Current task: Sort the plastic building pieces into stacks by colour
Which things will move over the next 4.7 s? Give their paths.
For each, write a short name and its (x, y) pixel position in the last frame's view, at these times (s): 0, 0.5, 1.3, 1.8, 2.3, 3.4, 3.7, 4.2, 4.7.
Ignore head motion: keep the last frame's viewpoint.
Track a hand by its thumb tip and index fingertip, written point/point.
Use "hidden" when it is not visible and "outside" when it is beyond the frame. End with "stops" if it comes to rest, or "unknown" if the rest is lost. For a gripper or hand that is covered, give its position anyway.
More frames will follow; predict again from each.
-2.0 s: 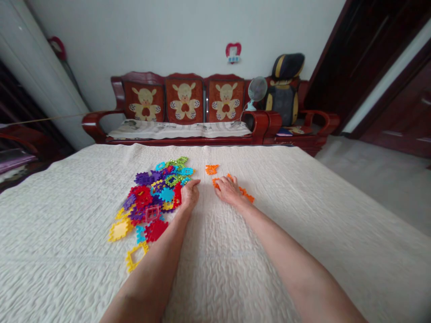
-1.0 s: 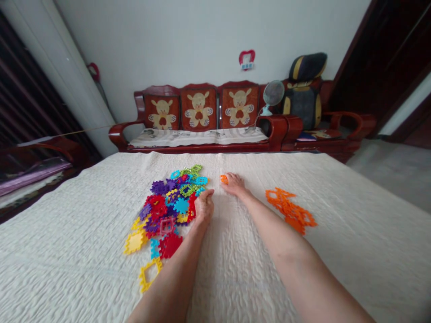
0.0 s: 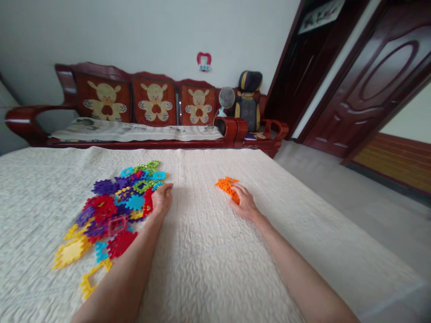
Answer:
left hand: (167, 189)/(173, 186) (171, 192)/(178, 187) (173, 194)/(180, 188) (173, 193)/(180, 190) (172, 194)/(179, 192) (173, 194)/(180, 192) (173, 194)/(179, 192) (185, 186)/(190, 185) (185, 179)/(189, 178)
right hand: (230, 199)/(230, 187) (232, 198)/(231, 192) (233, 197)/(229, 193) (232, 201)/(230, 193) (232, 201)/(230, 193) (240, 181)/(237, 177) (240, 194)/(239, 188) (242, 192)/(242, 188) (243, 186)/(240, 178)

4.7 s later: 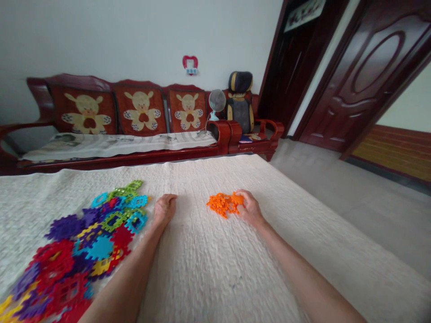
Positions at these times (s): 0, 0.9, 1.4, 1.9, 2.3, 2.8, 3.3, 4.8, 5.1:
solid orange square piece: (238, 199) (229, 184) (230, 184) (228, 182) (228, 180) (225, 181) stops
orange square frame piece: hidden (241, 209) (241, 209) (241, 209) (241, 209) (241, 209) (241, 209) (225, 181) (225, 182)
left hand: (172, 200)/(177, 198) (170, 193)/(175, 191) (167, 189)/(170, 188) stops
right hand: (240, 204)/(236, 194) (227, 186)/(229, 184) (228, 187)/(230, 181) (228, 186)/(231, 180) (226, 183)/(230, 179) (225, 185)/(228, 183) (237, 197)/(237, 199) (228, 178)/(228, 176) (232, 179)/(229, 181)

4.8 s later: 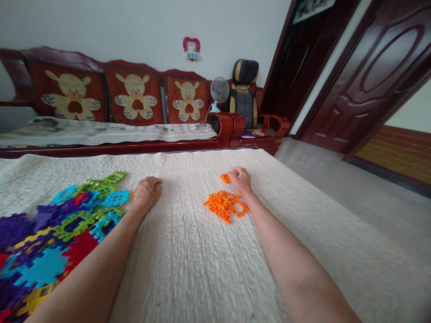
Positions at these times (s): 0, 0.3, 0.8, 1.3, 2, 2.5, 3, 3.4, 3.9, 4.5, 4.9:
orange square frame piece: (238, 208) (238, 208) (239, 210) (252, 190) (249, 186) (227, 176) (227, 177) (226, 178) (226, 178) (226, 178) hidden
orange square frame piece: hidden hidden hidden hidden hidden hidden hidden hidden (225, 203) (225, 194) (230, 175)
right hand: (231, 174)/(230, 171) (236, 174)/(232, 177) (241, 210)/(246, 213) (255, 190)/(255, 189) (249, 193)/(250, 190) (227, 178)/(229, 175) (224, 179)/(228, 177) (240, 171)/(239, 177) (221, 211)/(222, 200) (230, 200)/(227, 190) (232, 180)/(234, 177)

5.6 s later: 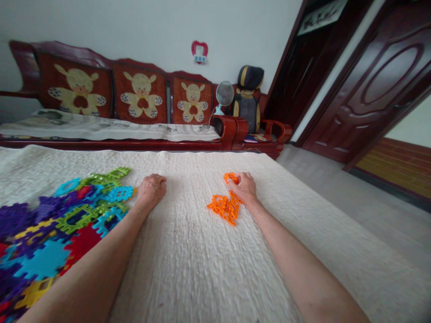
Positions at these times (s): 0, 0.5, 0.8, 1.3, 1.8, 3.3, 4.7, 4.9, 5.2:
orange square frame piece: (220, 202) (220, 202) (220, 202) (219, 203) (221, 192) (230, 176) stops
orange triangle piece: hidden (231, 216) (230, 217) (246, 223) stops
right hand: (230, 179)/(234, 178) (233, 179)/(231, 181) (225, 205)/(225, 202) (226, 195)/(227, 200) (226, 189)/(228, 191) (230, 176)/(233, 173) (234, 224)/(231, 212) (233, 222)/(228, 216) (236, 220)/(229, 218)

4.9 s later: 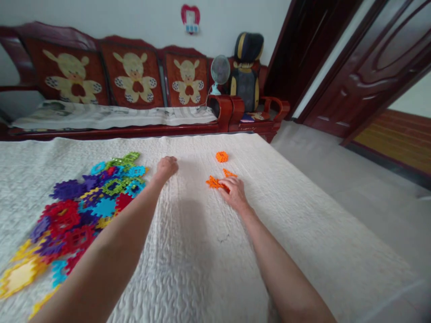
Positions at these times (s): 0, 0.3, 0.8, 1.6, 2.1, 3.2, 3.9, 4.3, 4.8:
orange triangle piece: (223, 186) (222, 185) (232, 171) (227, 165) (224, 161) stops
orange triangle piece: (229, 174) (229, 174) (229, 174) (229, 174) (229, 174) (230, 166) (225, 161) stops
right hand: (220, 188)/(217, 184) (222, 186)/(218, 186) (239, 171)/(234, 168) (232, 166)/(229, 164) (230, 161)/(227, 159) (235, 169)/(230, 170) (231, 163)/(226, 159) (230, 163)/(226, 158) (231, 162)/(231, 162)

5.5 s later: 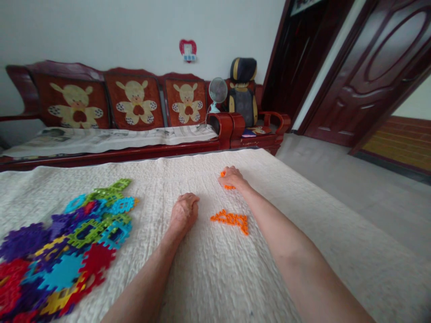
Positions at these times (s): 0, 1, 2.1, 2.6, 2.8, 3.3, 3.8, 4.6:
orange triangle piece: (220, 216) (220, 216) (220, 216) (220, 216) (219, 217) (246, 196) (241, 203) (250, 194)
right hand: (220, 179)/(224, 173) (243, 186)/(241, 183) (238, 185)/(234, 181) (228, 215)/(226, 212) (223, 219)/(224, 214) (244, 196)/(243, 197) (240, 209)/(234, 204) (250, 192)/(246, 190)

